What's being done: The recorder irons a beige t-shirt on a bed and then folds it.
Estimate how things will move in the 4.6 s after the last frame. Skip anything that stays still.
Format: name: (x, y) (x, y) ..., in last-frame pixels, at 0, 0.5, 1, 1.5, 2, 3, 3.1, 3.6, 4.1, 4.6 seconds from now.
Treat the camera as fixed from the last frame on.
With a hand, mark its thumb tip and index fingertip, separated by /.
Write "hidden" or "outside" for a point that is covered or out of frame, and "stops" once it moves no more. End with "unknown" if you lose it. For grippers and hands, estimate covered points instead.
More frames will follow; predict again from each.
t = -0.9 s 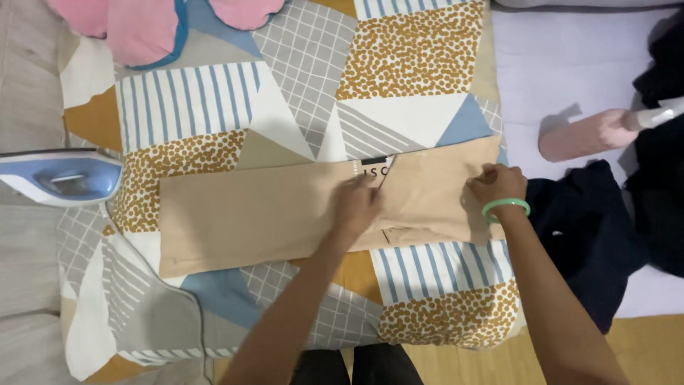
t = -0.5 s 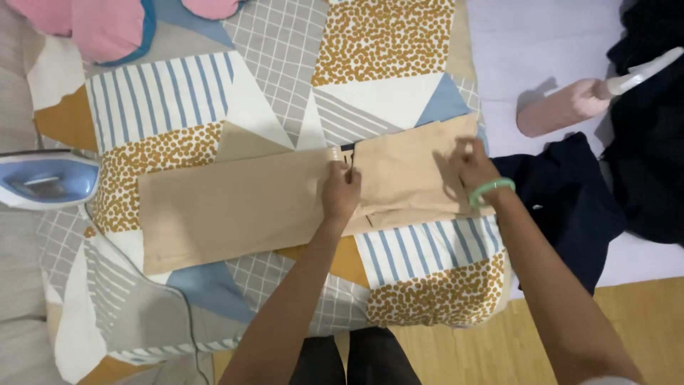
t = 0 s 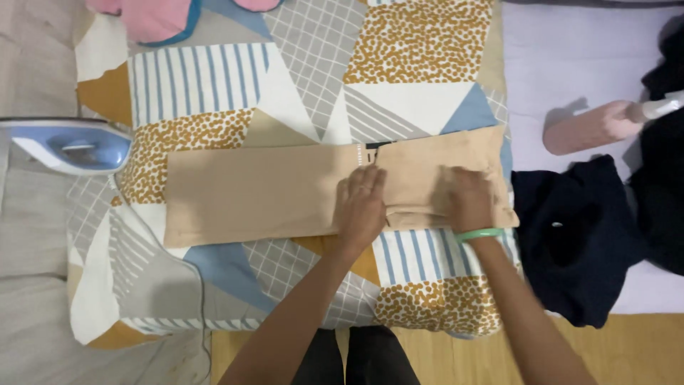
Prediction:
beige t-shirt: (340, 190) (343, 191) (394, 183) (397, 191) (347, 197) (405, 189) (406, 183) (408, 187) (405, 188) (502, 185)
left hand: (377, 200)/(379, 171) (202, 206)/(157, 200) (359, 195)/(346, 173) (301, 218)/(292, 191) (187, 219)/(193, 210) (319, 185)/(300, 158) (321, 181)/(302, 154) (305, 148)/(302, 143) (311, 199)/(295, 193) (483, 182)/(478, 159)
right hand: (453, 199)/(452, 177) (373, 197)/(391, 168) (407, 182)/(399, 174) (344, 197)/(363, 158) (259, 161)/(265, 138) (390, 207)/(392, 182) (390, 209)/(392, 181) (390, 151)/(403, 149) (375, 188)/(396, 161) (578, 230)/(541, 191)

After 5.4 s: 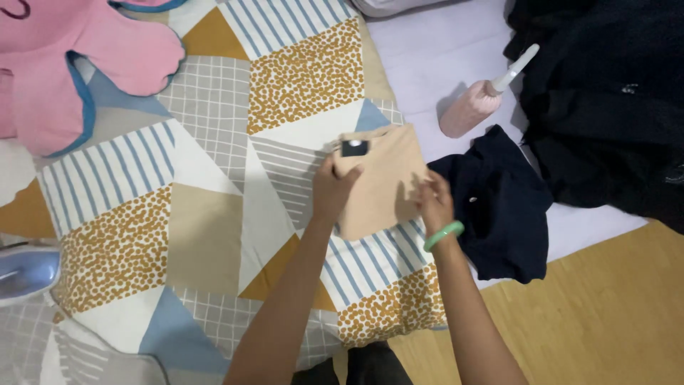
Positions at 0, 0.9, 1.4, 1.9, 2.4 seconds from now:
beige t-shirt: (382, 182) (301, 198) (308, 197) (296, 130) (296, 7)
left hand: (357, 169)/(349, 164) (288, 232)/(266, 215) (278, 214)/(284, 226) (259, 147)/(252, 131) (271, 44)/(253, 35)
right hand: (423, 183)/(427, 172) (356, 216)/(346, 212) (345, 207)/(344, 205) (341, 138)/(339, 135) (340, 10)/outside

